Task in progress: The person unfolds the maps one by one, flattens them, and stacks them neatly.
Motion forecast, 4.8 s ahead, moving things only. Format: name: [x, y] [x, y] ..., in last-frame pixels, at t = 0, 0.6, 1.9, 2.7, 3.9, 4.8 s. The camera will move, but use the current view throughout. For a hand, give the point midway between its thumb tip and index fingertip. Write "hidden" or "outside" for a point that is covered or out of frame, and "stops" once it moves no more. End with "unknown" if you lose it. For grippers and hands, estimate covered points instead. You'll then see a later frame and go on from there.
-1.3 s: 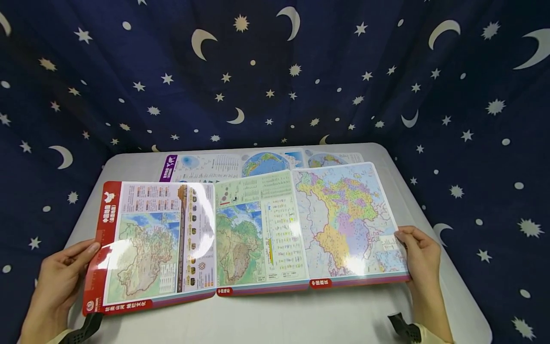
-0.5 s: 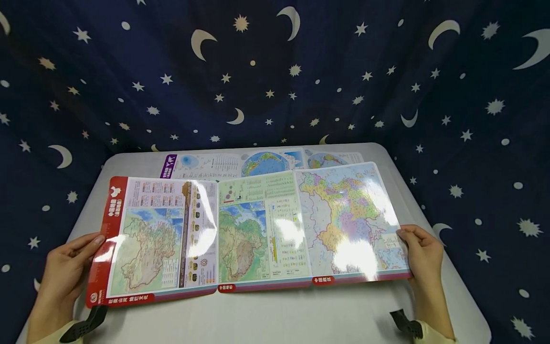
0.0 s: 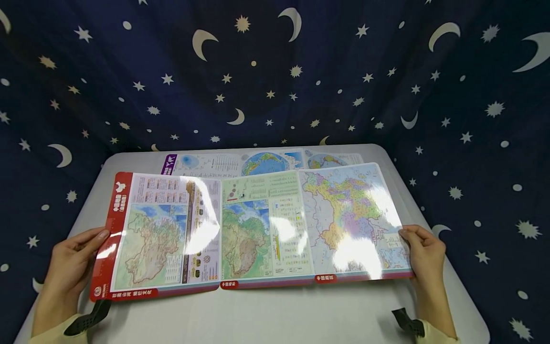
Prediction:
red-edged trifold China map: [260, 228] [263, 225] [267, 218] [269, 215] [272, 209] [271, 205]
left hand: [113, 230] [119, 224] [131, 213] [135, 208] [141, 201] [145, 196]
right hand: [409, 230] [412, 228] [412, 223] [413, 219] [413, 214] [411, 209]

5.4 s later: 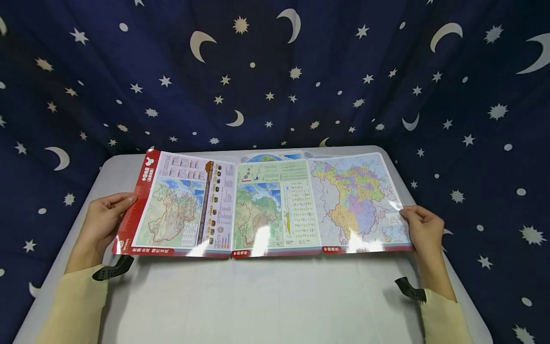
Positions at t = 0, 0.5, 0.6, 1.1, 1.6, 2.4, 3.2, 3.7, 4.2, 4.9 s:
red-edged trifold China map: [270, 206] [269, 204] [269, 204] [270, 202] [269, 199] [268, 196] [268, 193] stops
left hand: [143, 196] [144, 195] [144, 194] [146, 191] [146, 189] [148, 186] [152, 183] stops
right hand: [411, 209] [409, 208] [409, 208] [407, 205] [406, 203] [402, 200] [400, 197] [398, 195] stops

